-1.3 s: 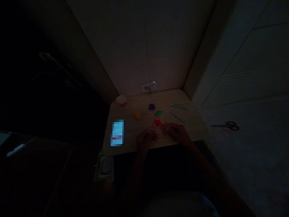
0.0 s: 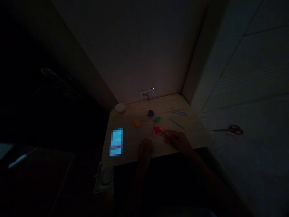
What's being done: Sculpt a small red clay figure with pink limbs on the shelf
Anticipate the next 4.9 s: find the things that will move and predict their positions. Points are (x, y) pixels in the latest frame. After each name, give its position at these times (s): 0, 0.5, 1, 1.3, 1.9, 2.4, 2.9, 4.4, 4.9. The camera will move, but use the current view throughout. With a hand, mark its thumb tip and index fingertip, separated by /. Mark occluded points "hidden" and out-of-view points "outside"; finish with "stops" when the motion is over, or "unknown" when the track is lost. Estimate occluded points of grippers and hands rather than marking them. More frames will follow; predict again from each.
left hand: (148, 140)/(149, 149) (149, 141)/(149, 138) (143, 130)/(141, 125) (140, 122)/(142, 121) (125, 113)/(129, 124) (138, 118)/(136, 118) (130, 116)/(129, 127) (127, 118)/(131, 130) (136, 122)/(133, 120)

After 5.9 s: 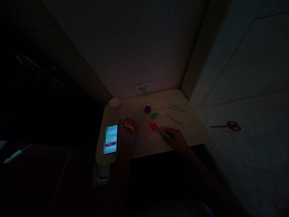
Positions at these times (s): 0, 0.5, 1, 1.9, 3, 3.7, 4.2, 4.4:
purple clay lump: (148, 109) (148, 109) (148, 109) (148, 109) hidden (144, 101) (143, 105) (142, 106)
left hand: (122, 115)/(128, 123) (130, 116)/(128, 119) (118, 114)/(124, 125) (118, 111)/(124, 124) (151, 106)/(151, 105) (141, 93)/(143, 99) (145, 96)/(142, 101) (139, 91)/(140, 104)

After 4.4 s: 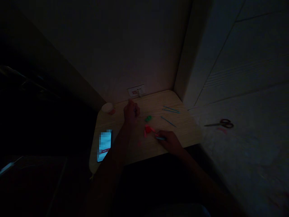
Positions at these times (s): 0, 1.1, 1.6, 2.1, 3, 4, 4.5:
purple clay lump: (135, 111) (104, 100) (107, 106) (108, 105) (106, 98) (126, 105) (127, 106)
left hand: (131, 95)/(133, 108) (106, 104)/(103, 99) (108, 108)/(108, 106) (111, 107)/(107, 107) (104, 99)/(106, 97) (127, 88)/(127, 102) (121, 94)/(126, 104)

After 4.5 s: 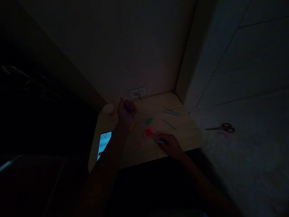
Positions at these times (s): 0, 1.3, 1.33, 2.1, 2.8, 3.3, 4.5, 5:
purple clay lump: (128, 107) hidden hidden (124, 113) (124, 117) hidden (125, 116) (126, 117)
left hand: (122, 95)/(128, 106) (116, 108)/(121, 121) (116, 108)/(120, 121) (120, 110)/(121, 112) (120, 114)/(118, 115) (118, 114)/(122, 125) (131, 115)/(125, 112) (119, 109)/(122, 116)

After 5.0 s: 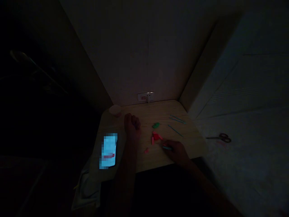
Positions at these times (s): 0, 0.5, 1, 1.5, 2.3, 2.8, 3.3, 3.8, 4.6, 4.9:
left hand: (130, 111)/(131, 118) (131, 112)/(134, 117) (129, 111)/(133, 118) (132, 111)/(131, 117) (133, 113)/(135, 119) (133, 114)/(135, 115) (134, 117)/(133, 119) (126, 114)/(130, 126) (127, 114)/(130, 126) (129, 115)/(131, 127)

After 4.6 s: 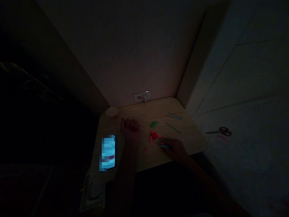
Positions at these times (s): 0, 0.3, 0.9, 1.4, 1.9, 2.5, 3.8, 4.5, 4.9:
purple clay lump: hidden hidden (135, 124) (137, 122) (140, 120) (137, 126) (135, 125) (137, 126) (135, 127)
left hand: (123, 115)/(127, 128) (126, 116)/(128, 128) (134, 116)/(133, 118) (122, 115)/(129, 126) (137, 118)/(135, 116) (133, 113)/(133, 123) (126, 112)/(131, 122) (133, 113)/(134, 121) (122, 115)/(132, 127)

